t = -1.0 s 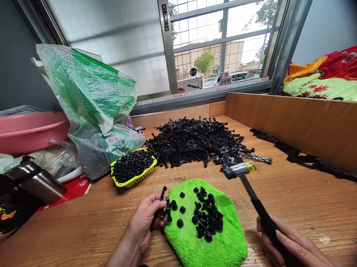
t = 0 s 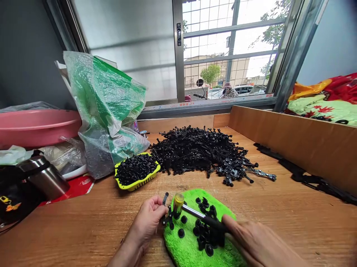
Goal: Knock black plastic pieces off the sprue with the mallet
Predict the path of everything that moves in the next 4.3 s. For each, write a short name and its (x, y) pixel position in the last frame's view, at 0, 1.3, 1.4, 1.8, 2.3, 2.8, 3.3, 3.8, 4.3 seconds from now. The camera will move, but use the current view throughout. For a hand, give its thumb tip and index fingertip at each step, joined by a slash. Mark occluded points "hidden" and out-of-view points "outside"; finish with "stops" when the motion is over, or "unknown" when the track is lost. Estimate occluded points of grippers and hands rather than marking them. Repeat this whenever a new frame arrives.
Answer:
mallet with yellow tip and black handle: (203, 217) (235, 204) hidden hidden hidden (214, 206) (218, 202) (223, 198) (218, 208)
black plastic sprue: (168, 213) (175, 197) (180, 195) (181, 195) (180, 195) (180, 193) (180, 195) (181, 194) (181, 197)
left hand: (169, 209)/(165, 209) (180, 192)/(173, 193) (184, 190)/(177, 190) (181, 191)/(176, 192) stops
right hand: (232, 228)/(219, 229) (266, 235)/(245, 223) unknown

